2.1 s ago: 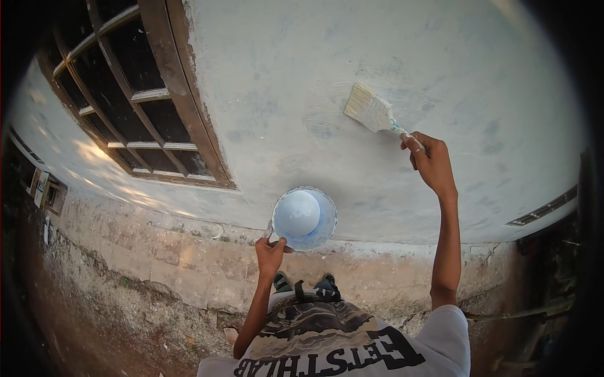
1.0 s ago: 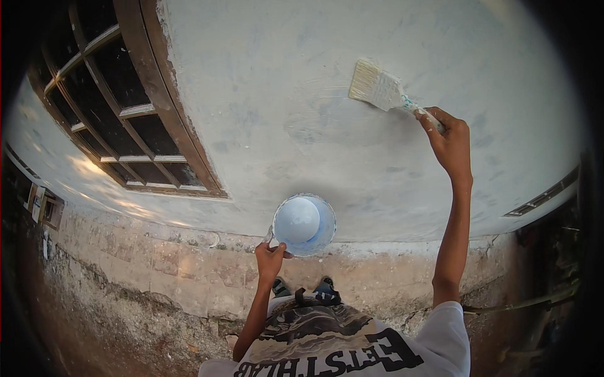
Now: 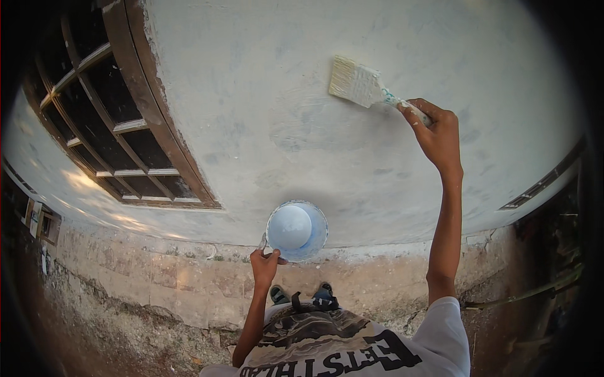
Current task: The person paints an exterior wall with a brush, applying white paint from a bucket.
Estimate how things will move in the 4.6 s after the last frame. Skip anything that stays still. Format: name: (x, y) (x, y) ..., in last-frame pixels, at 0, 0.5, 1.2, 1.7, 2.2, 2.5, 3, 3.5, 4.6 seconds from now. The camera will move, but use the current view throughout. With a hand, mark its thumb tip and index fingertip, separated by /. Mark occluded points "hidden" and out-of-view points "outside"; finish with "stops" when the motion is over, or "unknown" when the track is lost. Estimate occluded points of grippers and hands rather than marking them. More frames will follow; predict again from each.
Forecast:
wide paint-covered paintbrush: (371, 90) (386, 169) (286, 242) (297, 247) (314, 237) (310, 244) (304, 240) (318, 240) (384, 230)
small light-blue paint bucket with handle: (297, 230) (296, 232) (297, 236) (305, 241) (307, 238) (315, 240) (315, 234) (325, 239) (384, 230)
left hand: (278, 251)/(275, 249) (277, 252)/(275, 252) (278, 252)/(277, 255) (285, 258)/(282, 261) (289, 253)/(287, 254) (295, 255)/(293, 250) (297, 248)/(294, 247) (305, 251)/(301, 250) (367, 245)/(363, 244)
right hand: (406, 109)/(408, 105) (410, 190)/(407, 189) (294, 249)/(300, 250) (299, 256)/(304, 259) (315, 248)/(320, 254) (311, 254)/(315, 258) (314, 253)/(314, 250) (334, 255)/(333, 254) (397, 245)/(391, 246)

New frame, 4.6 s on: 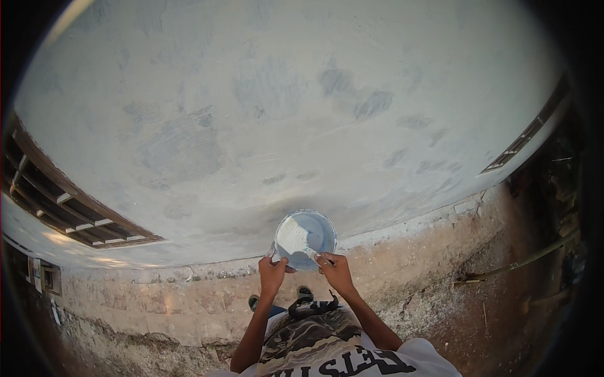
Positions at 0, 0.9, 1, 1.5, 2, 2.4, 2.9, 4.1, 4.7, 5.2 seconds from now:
wide paint-covered paintbrush: (298, 241) (291, 153) (284, 119) (283, 174) (266, 125) (277, 90) (289, 153) (287, 120) (284, 109) (303, 168)
small light-blue paint bucket with handle: (306, 239) (293, 240) (289, 243) (261, 257) (254, 264) (250, 266) (247, 266) stops
left hand: (285, 259)/(284, 257) (276, 263)/(276, 258) (272, 266)/(273, 262) (242, 276)/(243, 271) (233, 281)/(234, 276) (230, 281)/(231, 274) (226, 279)/(229, 274) (226, 284)/(228, 281) stops
right hand: (316, 258)/(313, 258) (316, 187)/(307, 194) (304, 160)/(295, 169) (293, 201)/(285, 208) (307, 138)/(286, 150) (309, 138)/(286, 147) (299, 187)/(286, 196) (265, 159)/(280, 143) (270, 153)/(284, 134) (304, 214)/(309, 198)

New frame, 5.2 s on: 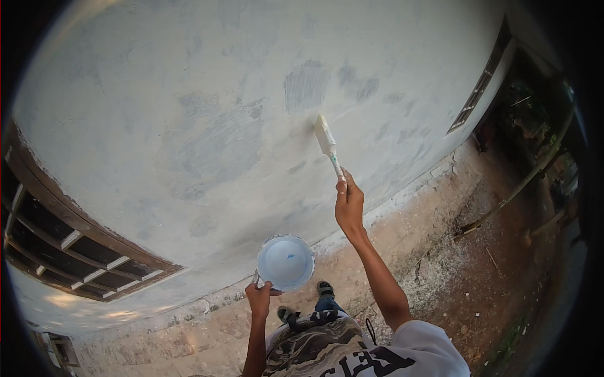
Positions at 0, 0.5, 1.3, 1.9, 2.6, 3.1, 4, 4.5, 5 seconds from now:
wide paint-covered paintbrush: (329, 146) (331, 113) (320, 80) (314, 93) (321, 94) (330, 82) (305, 66) (310, 61) (314, 65)
small light-blue paint bucket with handle: (286, 263) (287, 261) (289, 248) (305, 235) (297, 237) (301, 233) (317, 215) stops
left hand: (269, 281)/(268, 281) (270, 280)/(270, 278) (280, 271)/(279, 268) (302, 259)/(300, 259) (296, 260)/(292, 260) (299, 256)/(295, 258) (322, 236)/(316, 239) (321, 239)/(314, 242) unknown
right hand: (342, 181)/(339, 169) (360, 113)/(343, 121) (347, 108)/(332, 112) (351, 91)/(344, 91) (357, 85)/(348, 81) (363, 70)/(354, 65) (344, 52)/(334, 43) (344, 50)/(339, 43) (351, 46)/(347, 42)

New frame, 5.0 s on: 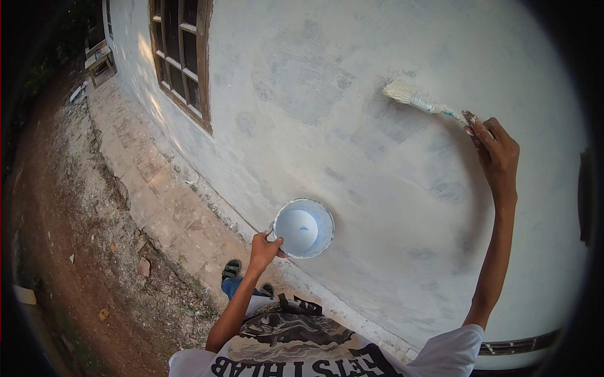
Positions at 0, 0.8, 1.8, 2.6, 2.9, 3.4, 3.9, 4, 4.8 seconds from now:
wide paint-covered paintbrush: (426, 105) (421, 115) (443, 157) (420, 193) (334, 230) (304, 241) (299, 240) (301, 237) (340, 226)
small light-blue paint bucket with handle: (302, 228) (305, 230) (310, 231) (306, 235) (301, 237) (301, 243) (301, 242) (299, 239) (305, 235)
right hand: (474, 132)/(470, 114) (456, 140)/(457, 132) (475, 182)/(476, 175) (442, 221)/(440, 215) (358, 246)/(357, 245) (313, 249)/(315, 250) (312, 249)/(312, 251) (316, 251)/(314, 256) (358, 242)/(354, 259)

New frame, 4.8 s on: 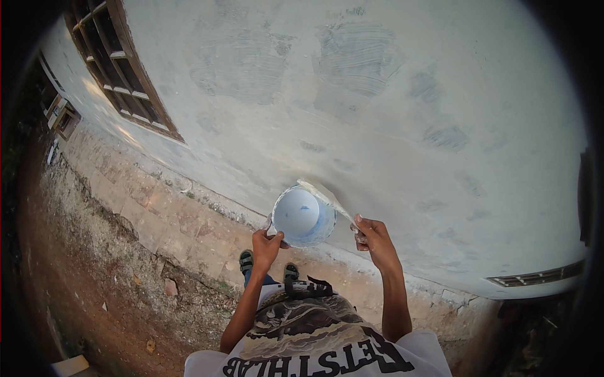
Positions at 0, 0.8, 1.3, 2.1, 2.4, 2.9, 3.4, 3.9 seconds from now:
wide paint-covered paintbrush: (333, 203) (394, 151) (393, 141) (407, 204) (327, 245) (309, 243) (315, 247) (319, 249)
small light-blue paint bucket with handle: (304, 216) (308, 216) (308, 217) (316, 222) (315, 230) (316, 237) (321, 235) (317, 238)
left hand: (281, 232)/(280, 233) (286, 235)/(286, 235) (286, 236)/(286, 238) (295, 238)/(294, 241) (295, 246)/(292, 247) (299, 254)/(293, 252) (302, 252)/(299, 251) (297, 255)/(296, 256)
right hand: (357, 215)/(357, 234) (422, 169)/(425, 193) (422, 157)/(425, 180) (428, 221)/(425, 239) (339, 255)/(342, 253) (314, 255)/(318, 253) (319, 255)/(322, 252) (361, 194)/(365, 169)

